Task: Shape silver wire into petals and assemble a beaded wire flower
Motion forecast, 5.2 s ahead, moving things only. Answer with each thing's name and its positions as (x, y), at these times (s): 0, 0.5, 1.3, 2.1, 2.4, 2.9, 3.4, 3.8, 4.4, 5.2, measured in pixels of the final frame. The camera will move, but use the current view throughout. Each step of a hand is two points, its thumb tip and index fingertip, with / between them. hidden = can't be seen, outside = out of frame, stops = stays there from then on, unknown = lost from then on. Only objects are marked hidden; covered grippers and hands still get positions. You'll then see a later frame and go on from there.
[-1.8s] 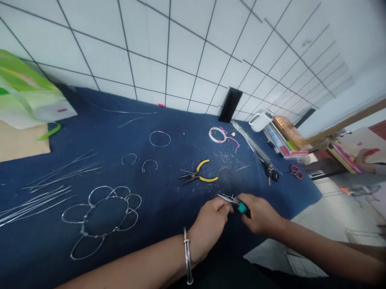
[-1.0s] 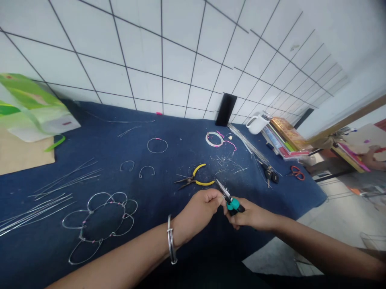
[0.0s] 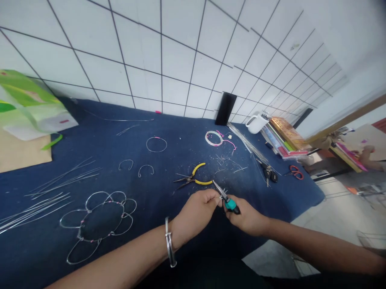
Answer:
teal-handled needle-nose pliers: (229, 202) (234, 199) (233, 196) (230, 192) (228, 187) (230, 189) (229, 189) (234, 187) (240, 190) (244, 185)
small bundle of silver wires: (221, 197) (226, 194) (225, 189) (223, 187) (219, 190) (221, 187) (220, 186) (220, 184) (214, 174) (217, 177)
left hand: (218, 200)/(222, 208) (225, 193)/(228, 206) (224, 189)/(226, 204) (222, 188)/(224, 200) (220, 191)/(223, 197) (220, 187)/(224, 196) (220, 187)/(221, 198) (218, 188)/(222, 195) (216, 178)/(219, 183) (221, 183)/(222, 187)
right hand: (231, 214)/(228, 211) (236, 216)/(232, 212) (235, 215)/(231, 211) (233, 209)/(230, 206) (234, 192)/(231, 182) (232, 203)/(230, 200) (230, 205)/(226, 199) (235, 202)/(228, 190) (241, 208)/(228, 196) (238, 197)/(233, 194)

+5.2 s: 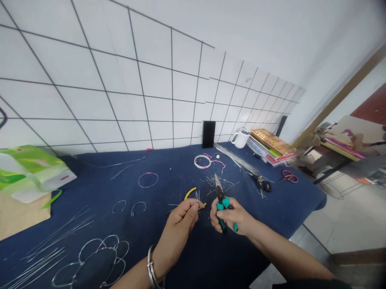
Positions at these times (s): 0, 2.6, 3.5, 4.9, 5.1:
teal-handled needle-nose pliers: (223, 201) (191, 220) (154, 220) (156, 226) (156, 225)
small bundle of silver wires: (197, 199) outside (137, 217) (136, 227) (137, 226)
left hand: (199, 204)/(203, 207) outside/(17, 269) (137, 218)/(145, 224) (134, 230)/(143, 235) (137, 224)/(141, 235)
right hand: (218, 214)/(215, 212) (192, 231)/(185, 218) (156, 239)/(144, 231) (154, 241)/(149, 239) (153, 238)/(152, 236)

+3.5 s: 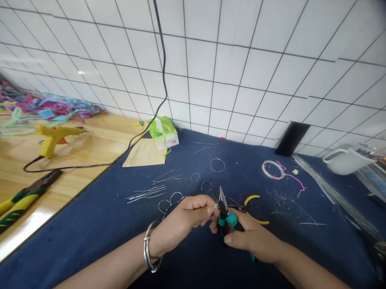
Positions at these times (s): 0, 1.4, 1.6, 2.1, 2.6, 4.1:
teal-handled needle-nose pliers: (227, 218) (223, 222) (224, 221) (228, 219) (224, 220) (235, 244)
small bundle of silver wires: (216, 206) (213, 215) (214, 214) (220, 211) (205, 205) (200, 190)
left hand: (217, 208)/(221, 218) (211, 216)/(216, 227) (215, 213)/(216, 226) (220, 212)/(219, 219) (202, 208)/(204, 214) (199, 194)/(199, 200)
right hand: (227, 241)/(216, 221) (219, 236)/(216, 231) (219, 232)/(218, 230) (217, 227)/(218, 226) (216, 235)/(214, 224) (229, 271)/(220, 232)

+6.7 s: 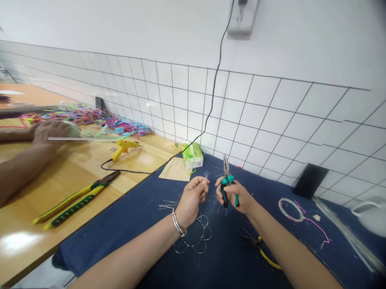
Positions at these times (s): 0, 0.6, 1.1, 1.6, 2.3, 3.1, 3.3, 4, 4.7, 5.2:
teal-handled needle-nose pliers: (228, 180) (228, 183) (227, 186) (231, 188) (231, 206) (230, 212) stops
small bundle of silver wires: (206, 177) (206, 176) (207, 176) (209, 177) (224, 198) (223, 204) (223, 204) (225, 207) stops
left hand: (207, 181)/(209, 183) (207, 180)/(209, 183) (208, 181)/(209, 183) (210, 182)/(211, 185) (223, 198)/(226, 203) (221, 204)/(225, 211) (221, 205)/(225, 211) (221, 208)/(224, 215) stops
right hand: (226, 189)/(218, 183) (229, 193)/(218, 186) (226, 197)/(216, 192) (231, 198)/(219, 194) (232, 220)/(226, 212) (232, 227)/(228, 222) (229, 223)/(226, 219) (227, 221)/(227, 210) (224, 223)/(228, 215) (228, 224)/(228, 217)

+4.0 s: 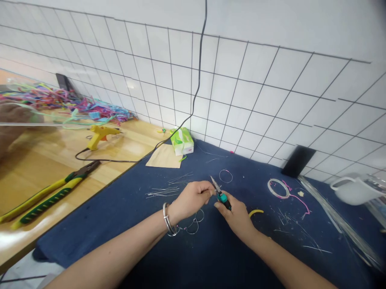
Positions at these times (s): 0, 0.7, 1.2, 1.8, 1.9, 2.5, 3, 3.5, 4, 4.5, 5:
left hand: (212, 192)/(214, 198) (212, 191)/(214, 197) (212, 193)/(215, 199) (213, 194)/(214, 201) (213, 194)/(213, 201) (218, 192)/(220, 198) (215, 193)/(217, 198) (215, 191)/(218, 196) (217, 193)/(220, 199) (221, 192)/(221, 199) (219, 195)/(221, 200)
right hand: (218, 204)/(219, 193) (216, 205)/(219, 198) (219, 207)/(219, 199) (219, 208)/(220, 202) (220, 206)/(221, 201) (226, 209)/(221, 202) (221, 214)/(217, 205) (217, 220)/(213, 211) (233, 202)/(230, 192) (223, 218)/(219, 211) (226, 216)/(223, 205)

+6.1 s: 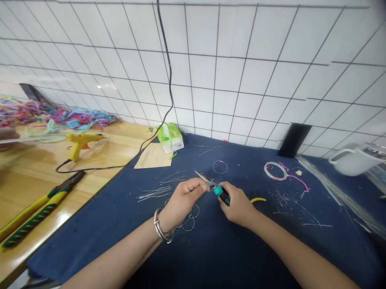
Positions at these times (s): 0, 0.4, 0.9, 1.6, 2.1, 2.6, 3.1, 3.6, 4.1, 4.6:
teal-handled needle-nose pliers: (217, 189) (217, 186) (218, 188) (227, 180) (219, 187) (217, 190) (216, 191) (215, 191) stops
small bundle of silver wires: (209, 187) (208, 186) (211, 185) (209, 180) (202, 172) (199, 171) (206, 182) (206, 183) (207, 185) (207, 187)
left hand: (208, 186)/(211, 192) (208, 184)/(210, 190) (208, 184)/(210, 191) (207, 183)/(207, 185) (199, 175)/(204, 177) (197, 175)/(200, 182) (205, 181)/(207, 188) (206, 182)/(206, 191) (207, 184)/(207, 191) (208, 185)/(207, 193)
right hand: (222, 200)/(218, 190) (228, 193)/(223, 180) (222, 204)/(218, 193) (224, 195)/(221, 184) (218, 204)/(215, 194) (216, 209)/(213, 193) (217, 212)/(213, 194) (216, 213)/(211, 196) (214, 211)/(214, 203) (212, 208)/(212, 201)

